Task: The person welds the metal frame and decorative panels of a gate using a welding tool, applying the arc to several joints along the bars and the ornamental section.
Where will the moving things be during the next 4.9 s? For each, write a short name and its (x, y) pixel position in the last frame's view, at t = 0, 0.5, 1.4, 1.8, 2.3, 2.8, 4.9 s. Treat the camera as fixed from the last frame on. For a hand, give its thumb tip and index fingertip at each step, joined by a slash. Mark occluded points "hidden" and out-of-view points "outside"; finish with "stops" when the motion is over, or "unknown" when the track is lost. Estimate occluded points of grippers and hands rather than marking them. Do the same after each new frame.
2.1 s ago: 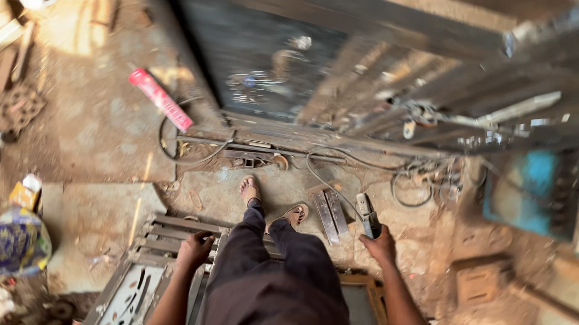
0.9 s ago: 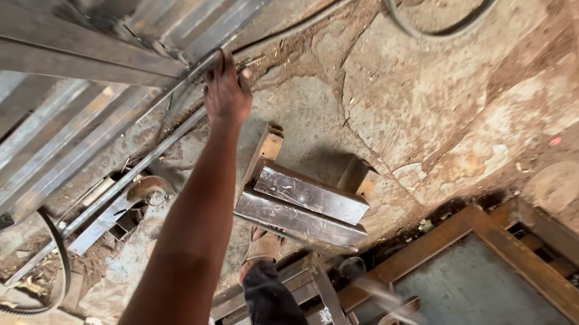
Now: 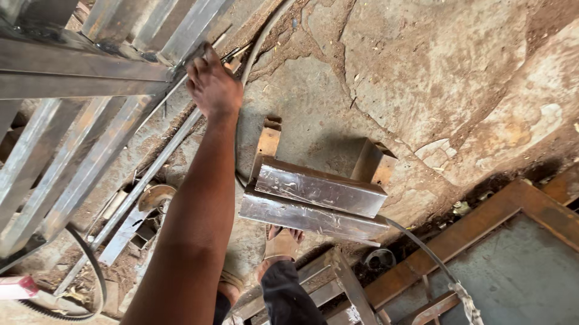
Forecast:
thin welding rod: (179, 84) (191, 97) hidden hidden hidden hidden hidden
left hand: (226, 77)/(203, 41) (220, 79)/(223, 66) unknown
right hand: (346, 302)/(347, 293) (358, 313)/(369, 293) unknown

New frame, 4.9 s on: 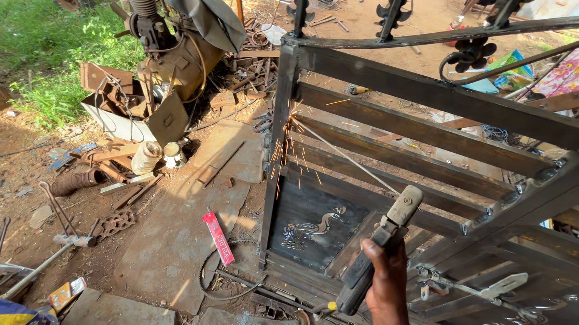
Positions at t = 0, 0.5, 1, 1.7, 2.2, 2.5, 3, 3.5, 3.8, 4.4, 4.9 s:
welding electrode holder with cable: (380, 244) (344, 252) (325, 249) (316, 261) (327, 243) (331, 240) (332, 239) (334, 238) (334, 240) (334, 257) (333, 265)
thin welding rod: (347, 156) (315, 167) (307, 162) (303, 189) (312, 160) (313, 161) (312, 163) (314, 166) (316, 168) (314, 180) (317, 194)
right hand: (365, 243)/(378, 228) (313, 269)/(344, 243) (292, 269)/(321, 242) (286, 276)/(311, 252) (301, 257)/(321, 236) (303, 256)/(325, 233) (305, 255)/(325, 236) (306, 254)/(325, 231) (305, 256)/(325, 235) (306, 270)/(325, 251) (307, 277)/(325, 261)

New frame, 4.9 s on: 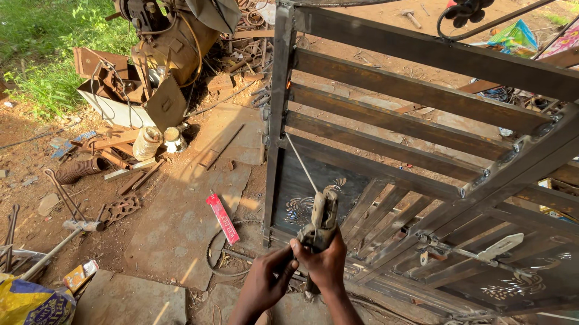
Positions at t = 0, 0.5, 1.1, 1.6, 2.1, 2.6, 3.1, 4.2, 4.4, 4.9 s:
left hand: (296, 263)/(296, 247) (300, 257)/(298, 236) (301, 256)/(297, 236) (302, 256)/(299, 234) (304, 255)/(302, 234) (304, 257)/(300, 236) (303, 257)/(299, 236) (302, 259)/(298, 236) (302, 260)/(298, 239) (302, 261)/(299, 242)

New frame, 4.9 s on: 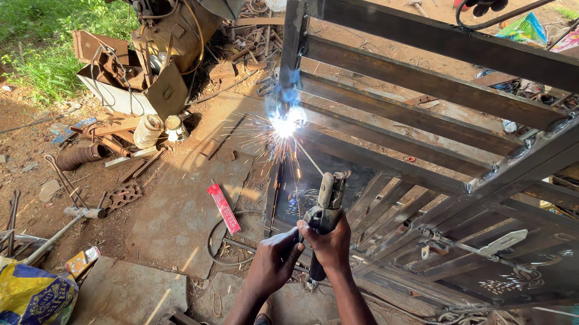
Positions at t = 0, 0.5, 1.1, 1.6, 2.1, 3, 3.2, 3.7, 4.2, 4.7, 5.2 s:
welding electrode holder with cable: (327, 214) (334, 247) (327, 298) (305, 293) (297, 268) (298, 268) (299, 268) (299, 267) (299, 270) (305, 282) (306, 275)
thin welding rod: (308, 155) (323, 170) (313, 230) (295, 242) (294, 230) (295, 234) (295, 234) (295, 233) (295, 232) (316, 241) (316, 240)
left hand: (304, 244)/(301, 226) (306, 270)/(307, 251) outside/(304, 310) (292, 316)/(288, 305) (282, 283)/(282, 275) (282, 280)/(282, 274) (283, 281)/(281, 273) (284, 281)/(281, 274) (282, 284)/(281, 277) (299, 302)/(301, 302) (302, 294)/(306, 295)
right hand: (301, 223)/(317, 214) (309, 255)/(326, 242) (305, 306)/(322, 290) (288, 299)/(300, 289) (283, 270)/(296, 267) (283, 271)/(298, 266) (284, 271)/(299, 265) (284, 270)/(297, 265) (283, 271)/(295, 267) (296, 283)/(307, 272) (297, 276)/(308, 268)

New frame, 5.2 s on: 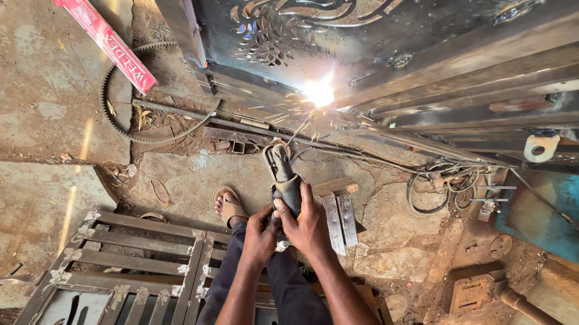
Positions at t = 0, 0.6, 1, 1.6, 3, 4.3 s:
thin welding rod: (301, 126) (300, 123) (300, 124) (293, 121) stops
left hand: (281, 210)/(285, 205) (277, 205)/(283, 200) (277, 203)/(282, 198) (275, 206)/(281, 197) (279, 204)/(288, 199) (284, 201)/(293, 197)
right hand: (276, 201)/(292, 181) (275, 199)/(290, 173) (276, 196)/(291, 174) (272, 200)/(290, 170) (270, 198)/(285, 170) (277, 195)/(294, 169)

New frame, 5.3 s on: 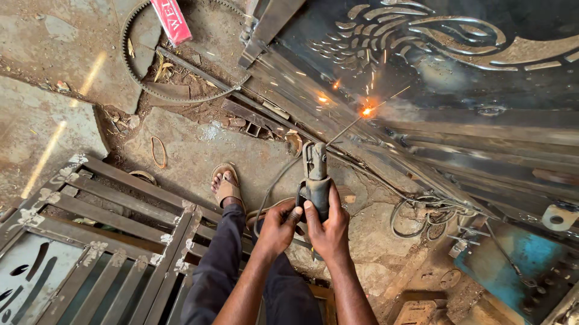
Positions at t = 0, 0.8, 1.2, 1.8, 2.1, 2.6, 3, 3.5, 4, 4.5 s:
welding electrode holder with cable: (317, 183) (320, 179) (319, 181) (323, 178) (323, 177) (325, 176) (322, 182) (324, 178) (326, 176) (322, 180)
thin welding rod: (364, 116) (341, 131) (343, 127) (345, 129) (346, 130) (347, 129) (346, 131) (346, 130) (347, 130) (342, 130)

